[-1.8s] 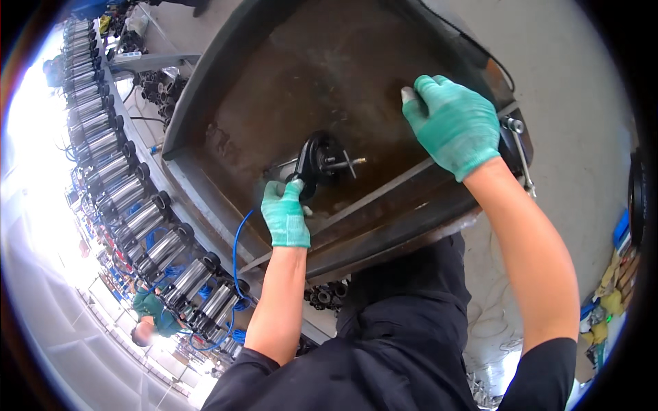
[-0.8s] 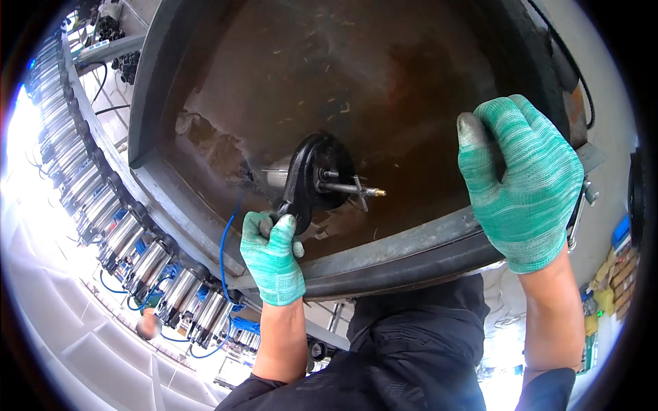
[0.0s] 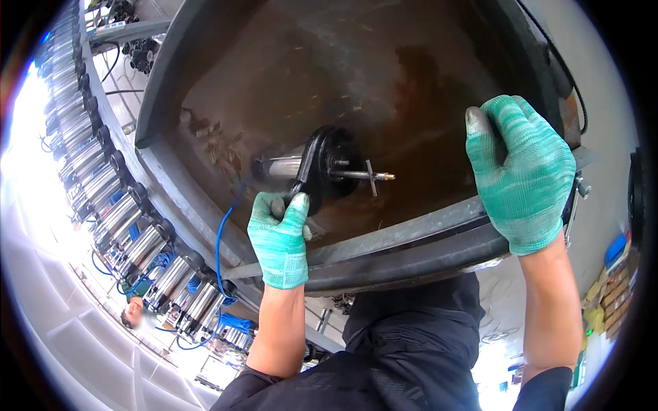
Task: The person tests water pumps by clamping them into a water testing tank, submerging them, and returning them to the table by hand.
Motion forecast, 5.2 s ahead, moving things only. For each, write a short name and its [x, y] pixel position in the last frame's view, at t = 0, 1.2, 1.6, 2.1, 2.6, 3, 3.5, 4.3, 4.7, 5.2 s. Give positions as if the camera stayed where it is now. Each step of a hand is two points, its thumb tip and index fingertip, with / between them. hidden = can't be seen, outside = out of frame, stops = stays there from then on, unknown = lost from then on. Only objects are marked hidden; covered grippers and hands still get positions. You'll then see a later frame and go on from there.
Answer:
steel and black water pump with clamp: [306, 167] [262, 319] [317, 278] [325, 269] [292, 360] stops
bundled blue power cable: [219, 247] [219, 247] [219, 247] [219, 247] [219, 247] [205, 231] [255, 323] [275, 342] stops
left hand: [304, 194]/[288, 210] [320, 360]/[302, 356] [378, 311]/[362, 297] [294, 347]/[291, 335] [341, 352]/[344, 347] [411, 349]/[418, 344] [415, 340]/[419, 335] [444, 333]/[447, 328] [422, 325]/[425, 319] [411, 295]/[408, 294]
right hand: [480, 114]/[487, 115] [388, 287]/[381, 276] [422, 243]/[421, 240] [403, 292]/[405, 289] [229, 315]/[224, 310] [218, 251]/[203, 240] [249, 323]/[245, 333] [363, 382]/[362, 380] [358, 353]/[345, 351] [351, 359]/[335, 361]

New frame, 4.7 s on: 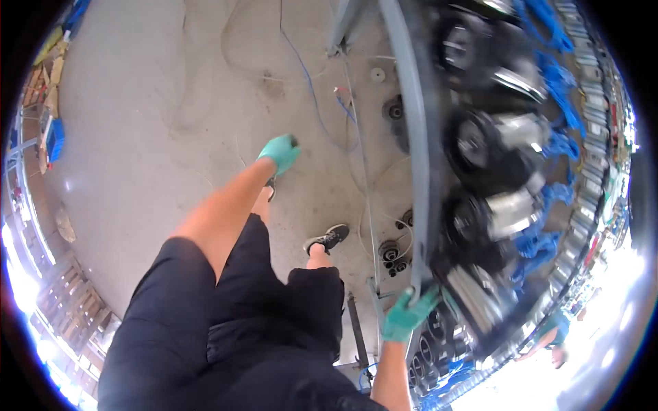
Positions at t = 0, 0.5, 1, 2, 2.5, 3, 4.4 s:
bundled blue power cable: [446, 361] [446, 361] [446, 361] [446, 361] [446, 361] [441, 337] [433, 375]
black power socket with red and blue lead: [340, 98] [340, 98] [332, 109] outside [446, 408] [455, 410] [471, 386]
left hand: [299, 148]/[294, 145] [332, 102]/[338, 96] [331, 121]/[331, 119] outside [445, 383]/[462, 374] [449, 383]/[465, 370] [456, 359]/[471, 355]
right hand: [411, 290]/[435, 286] [434, 288]/[456, 301] [432, 282]/[458, 296] [384, 347]/[388, 334] [452, 377]/[459, 373] [459, 330]/[462, 321] [463, 372]/[468, 365]

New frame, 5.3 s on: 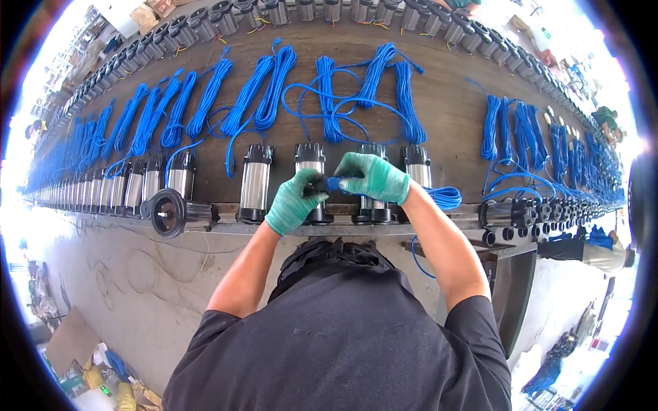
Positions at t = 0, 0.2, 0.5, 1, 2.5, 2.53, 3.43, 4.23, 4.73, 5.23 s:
bundled blue power cable: [428, 197] [434, 201] [413, 190] [387, 177] [375, 152] [374, 153] [379, 157] stops
black power socket with red and blue lead: [317, 186] [322, 185] [301, 164] [307, 155] [297, 134] [297, 135] [301, 134] [300, 135] [293, 134] [294, 137]
left hand: [324, 197]/[320, 175] [327, 197]/[323, 178] [309, 177]/[303, 160] [314, 157]/[306, 142] [309, 131]/[294, 135] [309, 131]/[294, 135] [313, 133]/[297, 134] [312, 133]/[297, 136] [303, 133]/[291, 138] [305, 135]/[292, 140]
right hand: [346, 183]/[339, 177] [343, 185]/[338, 177] [351, 175]/[356, 160] [491, 336]/[495, 336] [480, 332]/[480, 332] stops

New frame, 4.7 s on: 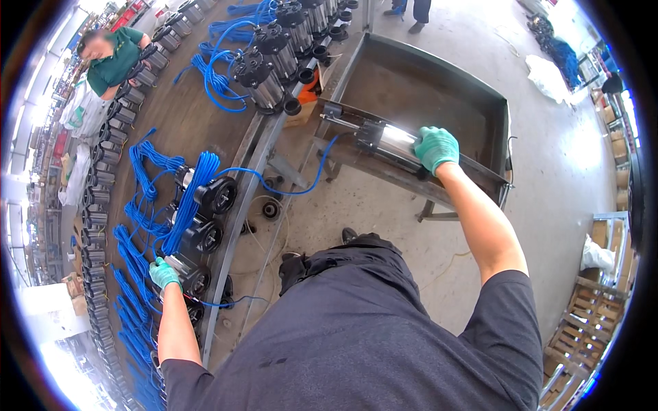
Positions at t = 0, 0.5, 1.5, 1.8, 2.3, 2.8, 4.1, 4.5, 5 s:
steel and black water pump with clamp: [397, 143] [398, 144] [398, 143] [398, 144] [397, 144] [397, 144] [410, 145] [400, 152] [400, 152]
black power socket with red and blue lead: [157, 262] [159, 262] [160, 262] [160, 262] [161, 260] [161, 260] [185, 319] [217, 317] [222, 299]
left hand: [157, 255]/[161, 263] [159, 254]/[162, 263] [159, 254]/[162, 262] [159, 254]/[161, 262] [159, 253]/[162, 261] [158, 253]/[162, 261] [190, 323]/[171, 313] [218, 314]/[211, 312] [221, 291]/[217, 293]
right hand: [421, 139]/[424, 137] [421, 138]/[424, 137] [420, 138]/[424, 138] [420, 138]/[424, 137] [420, 138]/[424, 137] [420, 137]/[424, 137] [433, 134]/[433, 131] [336, 141]/[328, 134] [201, 280]/[189, 270]

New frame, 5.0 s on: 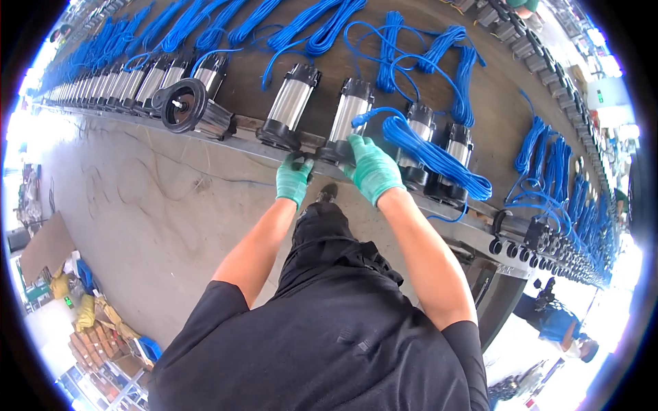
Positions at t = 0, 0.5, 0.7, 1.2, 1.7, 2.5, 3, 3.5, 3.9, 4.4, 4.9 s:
black power socket with red and blue lead: [299, 160] [310, 157] [311, 158] [311, 158] [315, 165] [343, 188] hidden hidden hidden hidden hidden
left hand: [312, 161]/[306, 152] [319, 162]/[313, 160] [318, 165]/[315, 163] [318, 166]/[318, 164] [320, 172]/[321, 159] [351, 191]/[348, 188] [438, 316]/[464, 316] [453, 337]/[443, 343] [453, 331]/[441, 335] [451, 335]/[438, 342] [434, 320]/[457, 328]
right hand: [347, 164]/[355, 142] [347, 164]/[357, 150] [348, 165]/[358, 149] [349, 169]/[356, 150] [348, 170]/[358, 142] [420, 304]/[425, 301] [410, 345]/[410, 341] [427, 328]/[432, 332] [434, 336]/[436, 331] [425, 329]/[432, 333] [391, 370]/[382, 374]

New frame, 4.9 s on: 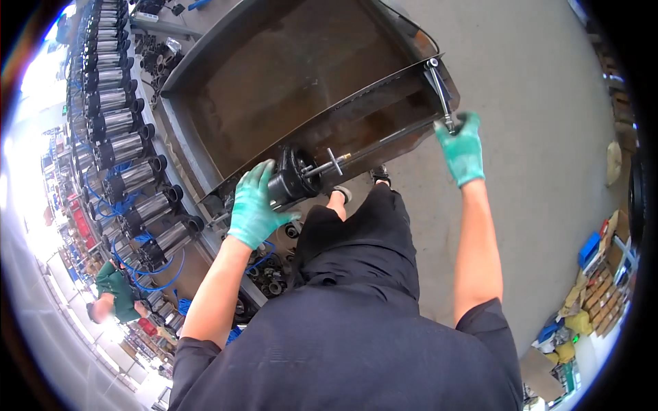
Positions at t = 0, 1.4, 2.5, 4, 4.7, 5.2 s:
steel and black water pump with clamp: [276, 185] [277, 188] [261, 208] [278, 108] stops
metal air chuck with hose: [442, 95] [352, 158] [451, 92] [447, 98] stops
left hand: [296, 214]/[270, 160] [308, 191]/[296, 158] [255, 192]/[256, 188] [279, 112]/[277, 112] stops
right hand: [437, 125]/[459, 117] [352, 147]/[347, 154] [439, 56]/[449, 52] [347, 58]/[355, 60] stops

